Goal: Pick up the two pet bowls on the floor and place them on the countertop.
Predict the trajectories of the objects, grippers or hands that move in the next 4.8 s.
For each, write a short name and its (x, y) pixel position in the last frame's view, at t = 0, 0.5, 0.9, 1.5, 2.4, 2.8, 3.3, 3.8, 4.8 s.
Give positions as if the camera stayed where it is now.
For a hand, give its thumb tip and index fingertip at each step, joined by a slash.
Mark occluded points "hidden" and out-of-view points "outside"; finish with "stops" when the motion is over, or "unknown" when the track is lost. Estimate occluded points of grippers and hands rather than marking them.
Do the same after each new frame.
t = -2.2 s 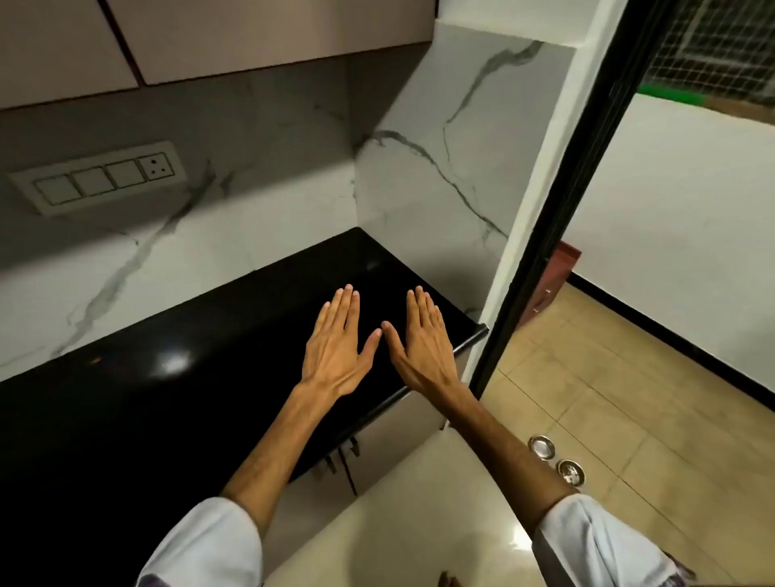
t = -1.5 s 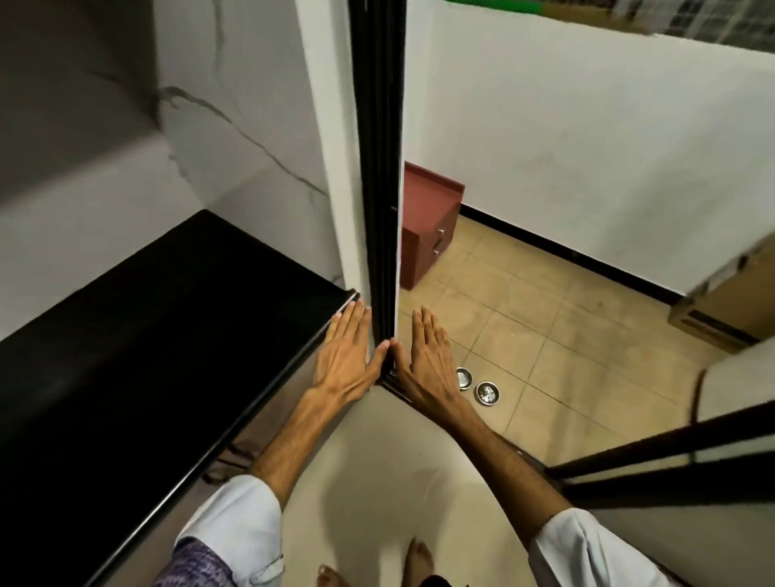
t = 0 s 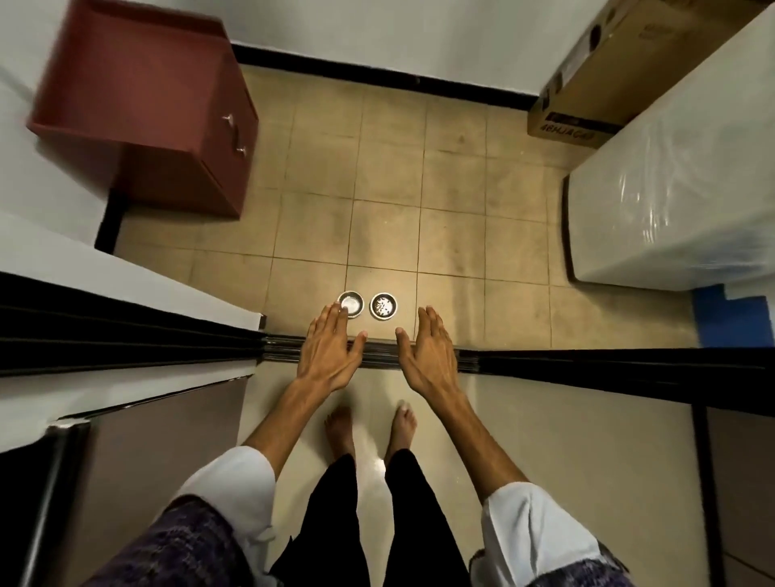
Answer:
steel pet bowl with water: (350, 304) (350, 304) (350, 304) (350, 304) (351, 306) (350, 306) (348, 296) (342, 289) (303, 311)
left hand: (362, 331)/(342, 303) (371, 326)/(355, 304) (365, 327)/(354, 304) (351, 322)/(337, 311) (344, 316)/(342, 316) (343, 315)/(340, 316) (338, 307)/(334, 309) (328, 303)/(325, 305) (278, 339)/(273, 340)
right hand: (402, 329)/(423, 309) (400, 321)/(415, 302) (391, 325)/(404, 304) (392, 320)/(403, 309) (392, 313)/(392, 315) (394, 314)/(394, 315) (397, 309)/(396, 310) (404, 304)/(402, 305) (414, 317)/(410, 320)

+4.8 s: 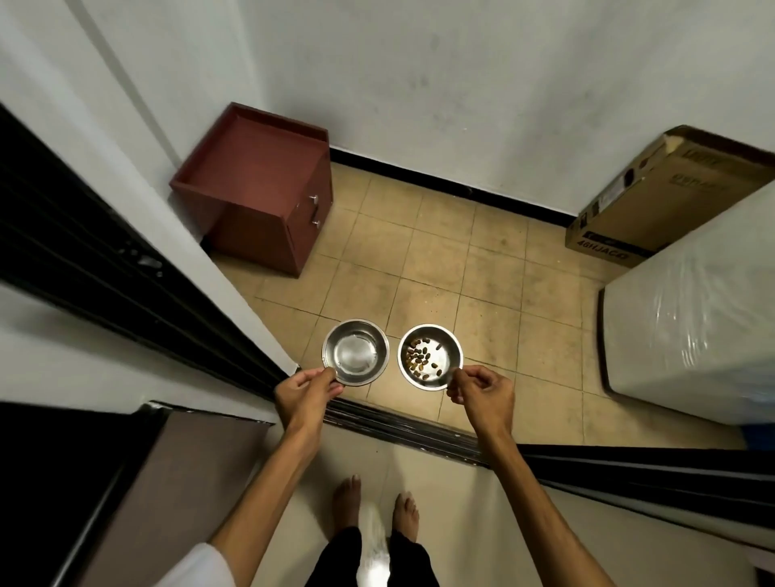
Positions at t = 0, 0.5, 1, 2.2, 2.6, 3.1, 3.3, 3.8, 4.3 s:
steel pet bowl with water: (356, 352) (304, 453) outside hidden hidden hidden hidden hidden hidden
steel pet bowl with kibble: (430, 357) (399, 422) outside hidden hidden hidden hidden hidden hidden
left hand: (331, 372)/(326, 372) (285, 447)/(281, 447) outside outside outside outside outside outside outside
right hand: (458, 374)/(453, 376) (439, 412)/(433, 416) (351, 514)/(344, 532) outside outside outside outside outside outside

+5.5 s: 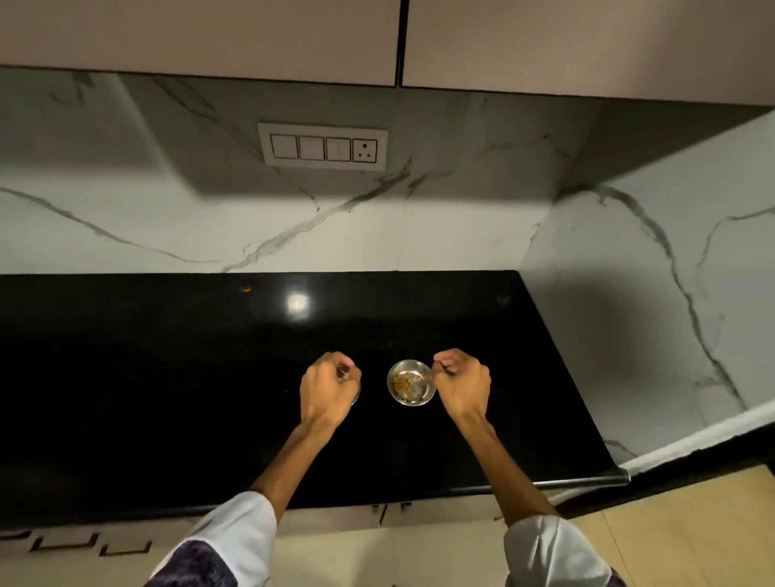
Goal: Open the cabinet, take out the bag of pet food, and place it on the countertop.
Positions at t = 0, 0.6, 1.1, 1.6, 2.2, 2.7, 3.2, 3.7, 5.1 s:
taupe cabinet door with white inner face: (587, 46) (587, 46) (587, 46) (587, 46) outside outside outside hidden hidden
left hand: (355, 372)/(354, 368) (371, 324)/(371, 327) (400, 190)/(407, 195) (411, 131)/(417, 135) (412, 111)/(432, 121) (414, 63)/(473, 118) (475, 109)/(528, 167) (617, 190)/(666, 252) outside
right hand: (437, 369)/(435, 360) (451, 319)/(448, 316) (477, 181)/(476, 181) (461, 69)/(457, 81) (463, 74)/(452, 87) (475, 89)/(460, 104) (529, 122)/(505, 156) (647, 180)/(606, 224) unknown

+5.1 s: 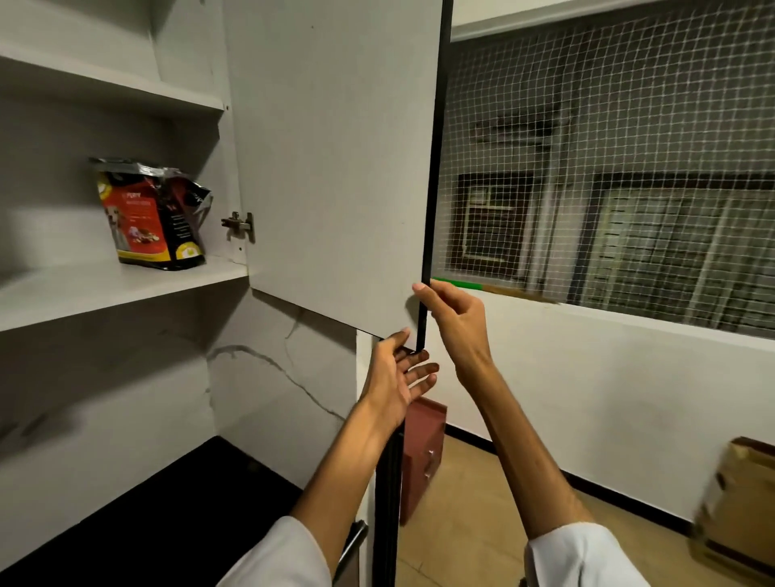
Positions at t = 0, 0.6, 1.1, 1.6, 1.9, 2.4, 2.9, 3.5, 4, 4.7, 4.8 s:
taupe cabinet door with white inner face: (333, 157) (345, 157) (352, 157) (321, 193) stops
left hand: (415, 334)/(421, 350) (436, 318)/(441, 331) (426, 326)/(435, 339) (313, 330)/(326, 337) (225, 331)/(234, 338) (131, 308)/(137, 309) (116, 218)/(129, 233) (130, 213)/(144, 227) (128, 208)/(156, 219) (117, 202)/(153, 212) (114, 202)/(149, 214)
right hand: (423, 285)/(417, 292) (439, 277)/(443, 277) (453, 277)/(456, 275) (349, 295)/(347, 293) (270, 301)/(267, 301) (200, 283)/(198, 282) (197, 212)/(193, 227) (191, 211)/(178, 229) (182, 207)/(166, 222) (175, 196)/(151, 213) (173, 195)/(149, 212)

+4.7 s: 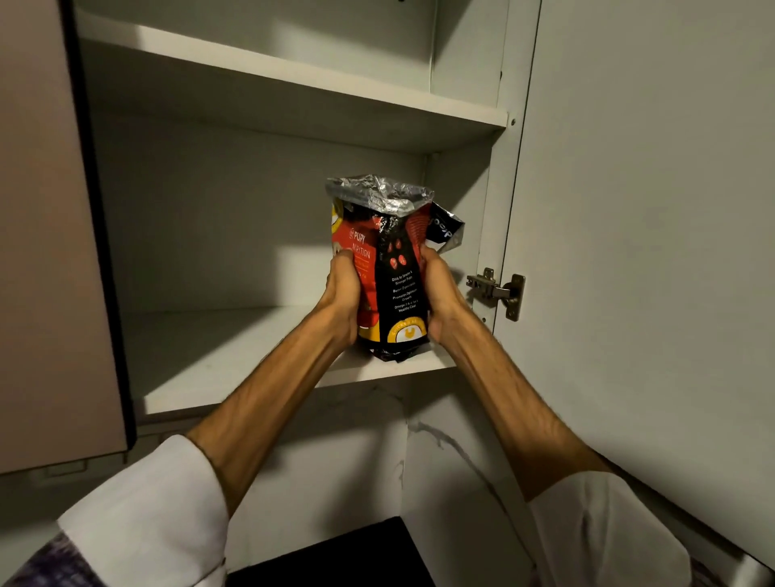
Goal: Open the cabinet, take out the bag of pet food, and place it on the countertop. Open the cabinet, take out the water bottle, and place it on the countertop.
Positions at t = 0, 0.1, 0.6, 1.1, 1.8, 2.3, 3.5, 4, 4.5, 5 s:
red and black pet food bag: (387, 269) (385, 268) (382, 315) (407, 476) outside outside outside outside stops
left hand: (352, 253)/(388, 268) (349, 253)/(383, 273) (326, 288)/(372, 324) (337, 415)/(399, 466) outside outside outside outside outside outside
right hand: (417, 246)/(386, 266) (416, 246)/(384, 266) (432, 276)/(387, 302) (478, 398)/(413, 421) outside outside outside outside outside outside

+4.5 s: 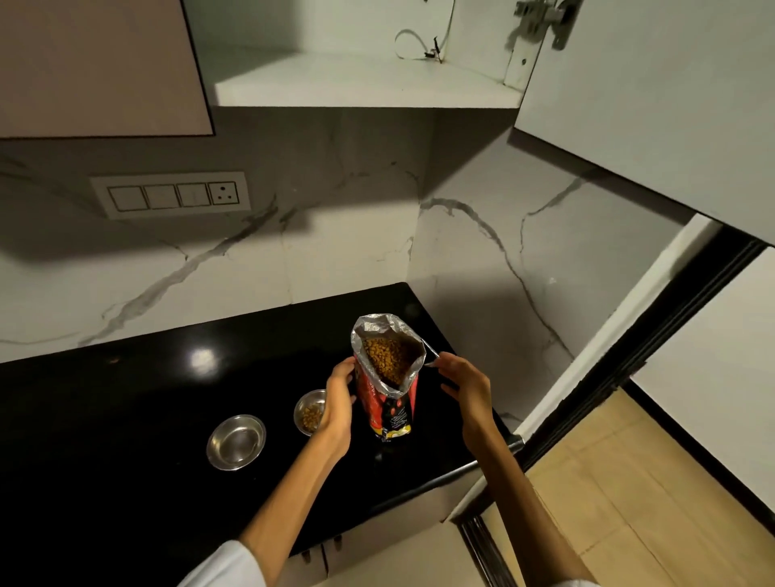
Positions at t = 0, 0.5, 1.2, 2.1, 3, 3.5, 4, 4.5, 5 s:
taupe cabinet door with white inner face: (666, 97) (666, 97) (666, 97) (666, 97) outside outside outside outside outside
left hand: (352, 364)/(368, 360) (402, 327)/(415, 330) (576, 265)/(594, 248) outside outside (576, 169)/(595, 162) (357, 175)/(392, 172) (234, 198)/(273, 164) (223, 181)/(231, 151)
right hand: (452, 361)/(435, 355) (503, 338)/(484, 325) (741, 323)/(708, 294) outside outside (669, 121)/(708, 80) (397, 79)/(457, 25) (303, 80)/(315, 9) (279, 96)/(265, 3)

